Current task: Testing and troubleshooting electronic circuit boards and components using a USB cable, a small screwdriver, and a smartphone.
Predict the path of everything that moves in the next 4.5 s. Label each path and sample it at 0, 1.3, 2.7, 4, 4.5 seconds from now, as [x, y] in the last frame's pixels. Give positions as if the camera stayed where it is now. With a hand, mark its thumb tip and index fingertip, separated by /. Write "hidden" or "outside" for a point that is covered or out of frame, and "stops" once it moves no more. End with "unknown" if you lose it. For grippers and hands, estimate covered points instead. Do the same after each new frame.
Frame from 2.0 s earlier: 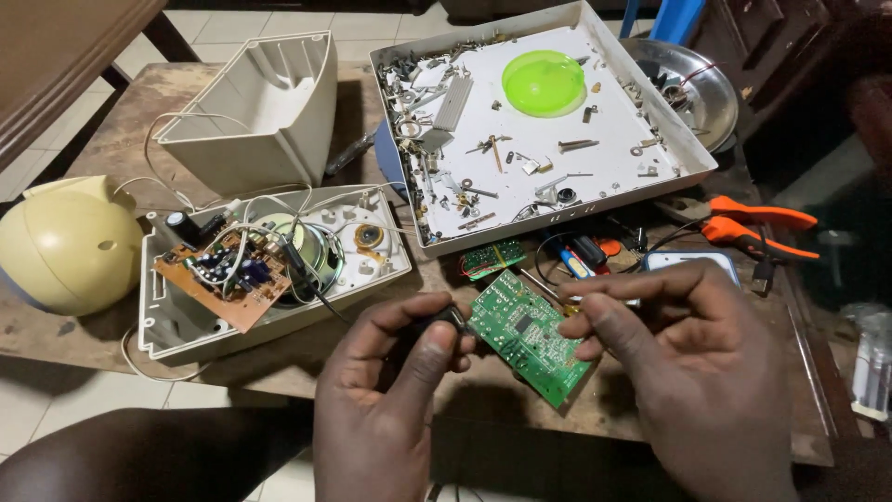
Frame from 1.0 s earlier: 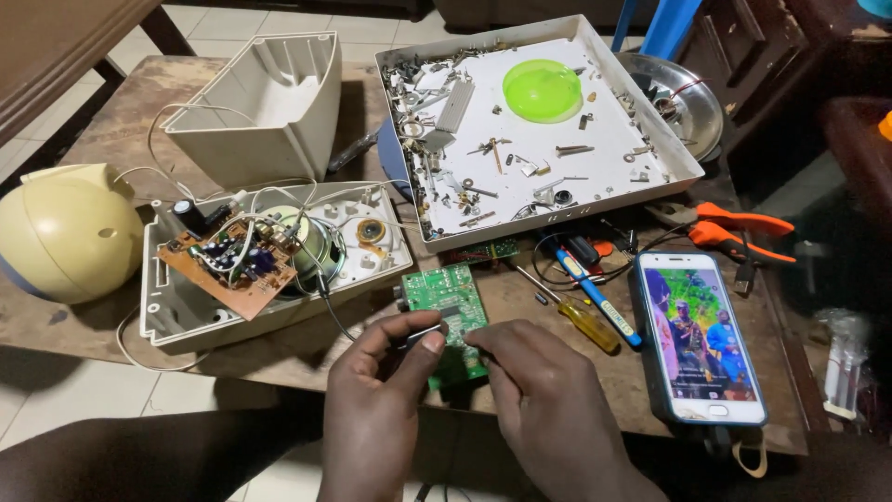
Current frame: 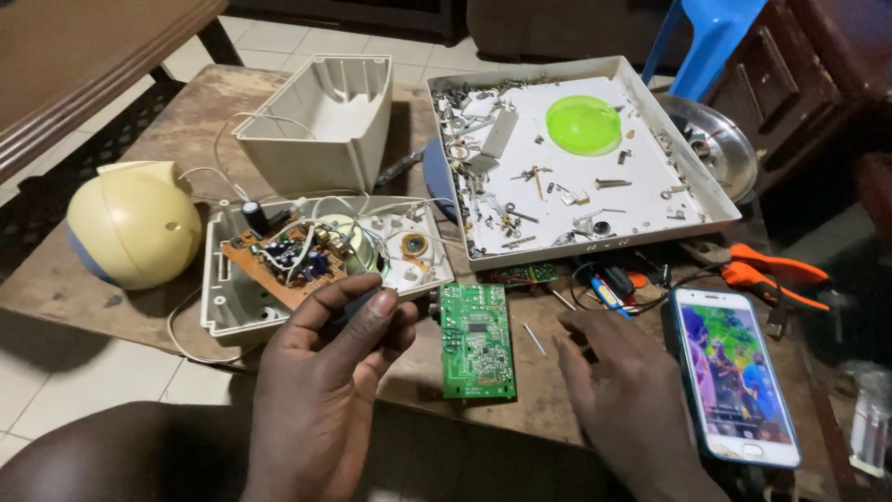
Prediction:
black USB adapter cable: [354, 307] [45, 173] [415, 296] [548, 337] [550, 340]
clear-handled tester screwdriver: [400, 167] hidden [582, 346] [607, 326] [564, 347]
left hand: [359, 296]/[372, 277] [10, 153]/[37, 135] [464, 284]/[472, 296] [543, 317]/[541, 298] [528, 288]/[539, 283]
right hand: [575, 354]/[576, 326] [393, 177]/[389, 171] [602, 375]/[612, 342] [605, 352]/[597, 314] [563, 378]/[559, 336]

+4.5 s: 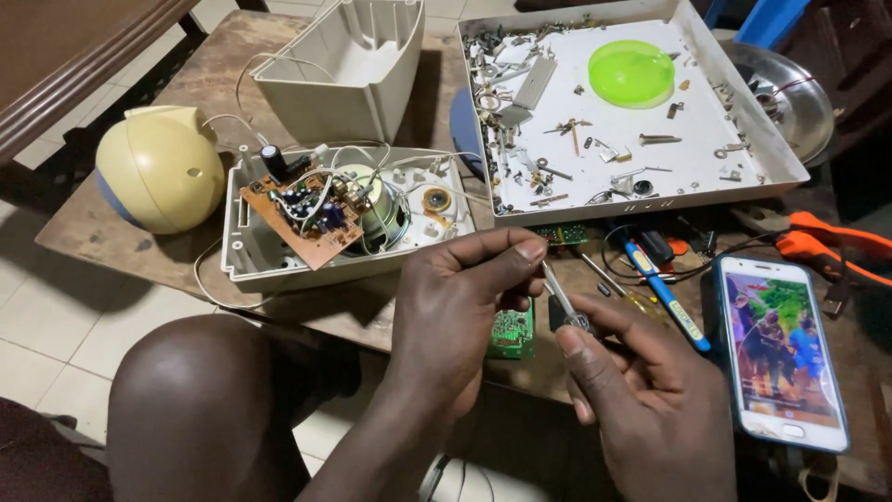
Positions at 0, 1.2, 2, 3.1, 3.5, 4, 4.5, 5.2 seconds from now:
clear-handled tester screwdriver: [574, 321] [565, 328] [571, 337] [594, 370] [593, 341] [599, 366] [604, 392] [578, 330]
left hand: [536, 254]/[549, 250] [469, 213]/[493, 224] [533, 265]/[546, 264] [571, 295]/[584, 283] [575, 301]/[589, 290] [574, 302]/[588, 291] [577, 310]/[579, 302] [577, 329]/[574, 314]
right hand: [570, 352]/[570, 308] [559, 353]/[552, 318] [576, 333]/[556, 307] [602, 324]/[574, 308] [604, 319]/[570, 312] [606, 322]/[572, 311] [595, 333]/[554, 311] [584, 361]/[562, 323]

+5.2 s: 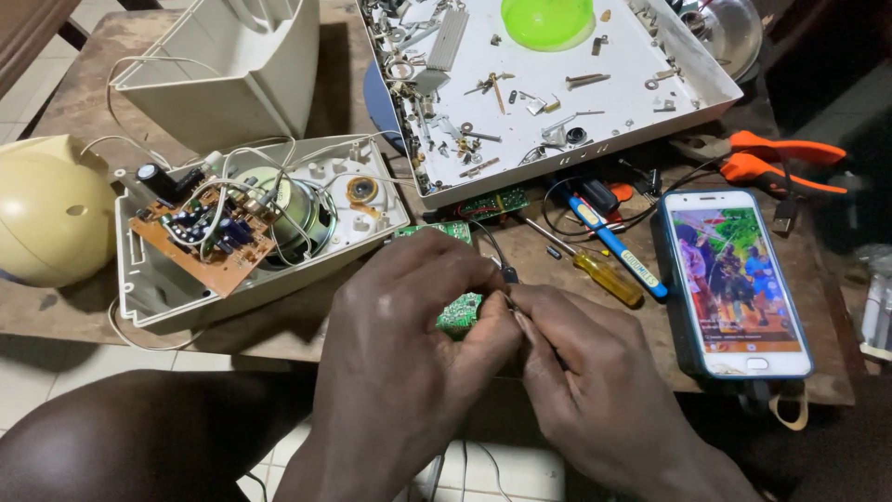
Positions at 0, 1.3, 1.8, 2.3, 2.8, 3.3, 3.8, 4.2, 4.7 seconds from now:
clear-handled tester screwdriver: [513, 310] hidden hidden [522, 341] [515, 340] [550, 340] [559, 351] [556, 354] [536, 335]
left hand: [502, 314]/[498, 296] [511, 283]/[512, 272] [513, 274]/[518, 267] [509, 271]/[514, 258] [490, 248]/[506, 266] [526, 268]/[553, 253] [526, 272]/[539, 254] [521, 274]/[528, 268] [523, 284]/[525, 276]
right hand: [524, 342]/[495, 305] [532, 315]/[514, 294] [525, 315]/[505, 299] [525, 315]/[505, 302] [531, 310]/[509, 297] [558, 286]/[512, 272] [561, 285]/[524, 282] [548, 296]/[524, 298] [540, 308]/[527, 299]

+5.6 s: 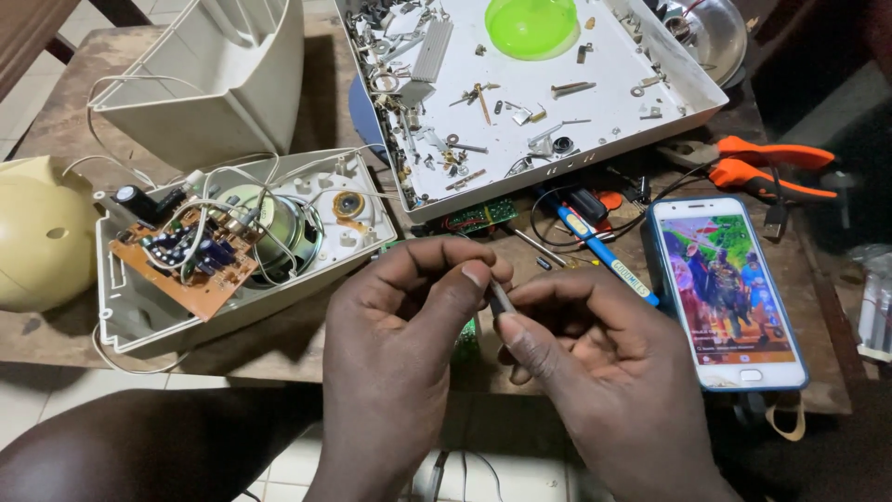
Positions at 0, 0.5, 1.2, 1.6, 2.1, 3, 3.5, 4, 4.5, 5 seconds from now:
black USB adapter cable: hidden [497, 291] hidden hidden hidden hidden hidden hidden [492, 312] [475, 282]
clear-handled tester screwdriver: [509, 315] [491, 335] [510, 310] [507, 322] [509, 318] [520, 315] [525, 317] [556, 378] [584, 342] [542, 338]
left hand: [478, 282]/[489, 262] [442, 262]/[457, 246] [494, 306]/[495, 262] [481, 304]/[494, 296] [481, 297]/[502, 284] [454, 262]/[483, 263] [454, 261]/[495, 247] [462, 274]/[490, 269] [476, 289]/[456, 287] [461, 272]/[452, 246]
right hand: [513, 340]/[514, 304] [495, 359]/[503, 330] [513, 336]/[516, 306] [507, 347]/[517, 320] [517, 335]/[525, 329] [527, 324]/[531, 328] [535, 318]/[529, 313] [545, 317]/[517, 329] [546, 335]/[546, 299] [527, 353]/[516, 290]

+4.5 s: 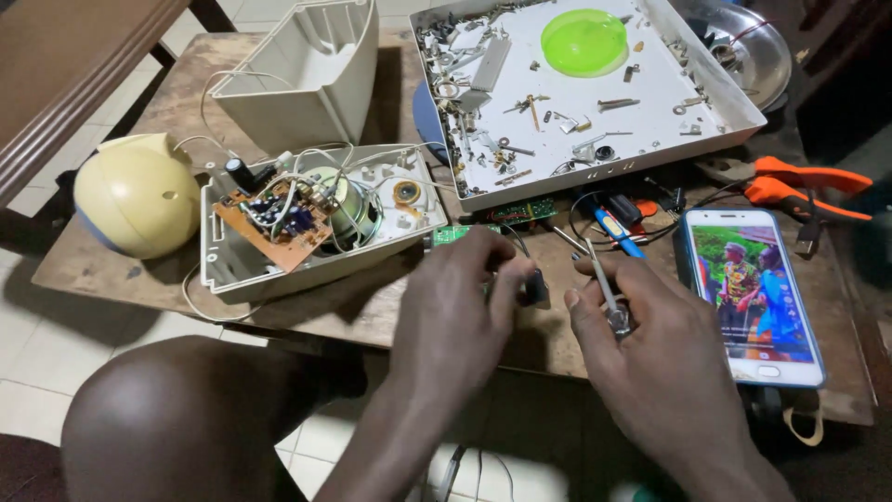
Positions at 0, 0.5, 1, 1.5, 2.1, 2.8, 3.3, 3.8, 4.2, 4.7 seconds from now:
black USB adapter cable: [534, 286] [522, 257] [469, 295] [486, 297] [505, 305] [509, 312] [528, 315] [602, 304] [614, 307] [612, 332]
clear-handled tester screwdriver: [615, 312] [579, 301] [548, 342] [541, 335] [539, 337] [557, 352] [568, 338] [663, 307] [673, 301] [677, 347]
left hand: [523, 261]/[505, 261] [513, 242]/[505, 224] [438, 272]/[479, 263] [455, 283]/[479, 277] [471, 296]/[493, 280] [482, 317]/[499, 291] [500, 310]/[522, 286] [530, 338]/[558, 306] [530, 342]/[543, 337] [538, 347]/[555, 350]
right hand: [582, 304]/[584, 275] [566, 309]/[559, 261] [555, 367]/[528, 317] [549, 367]/[531, 312] [548, 370]/[534, 317] [566, 374]/[547, 325] [578, 363]/[563, 322] [631, 314]/[630, 274] [659, 307]/[639, 275] [623, 357]/[631, 303]

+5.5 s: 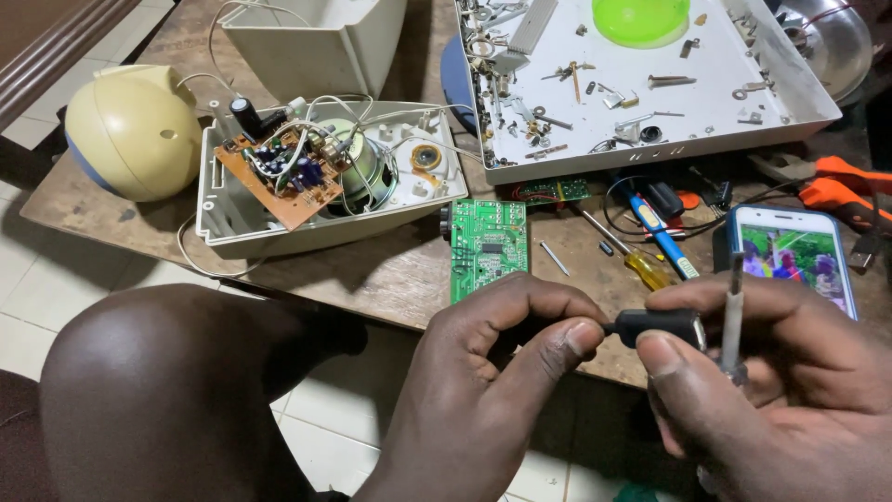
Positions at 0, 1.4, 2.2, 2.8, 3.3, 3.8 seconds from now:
black USB adapter cable: [658, 329] [556, 289] [570, 306] [559, 313] [554, 331] [552, 362]
clear-handled tester screwdriver: [732, 357] [639, 336] [604, 345] [588, 339] [576, 357] [568, 382]
left hand: [578, 335]/[596, 343] [531, 300]/[571, 286] [545, 318]/[583, 300] [566, 334]/[573, 303] [548, 359]/[562, 324] [510, 374]/[552, 352]
right hand: [658, 358]/[674, 306] [641, 355]/[602, 319] [616, 374]/[605, 329] [606, 366]/[584, 323] [595, 391]/[576, 357] [583, 417]/[560, 391]

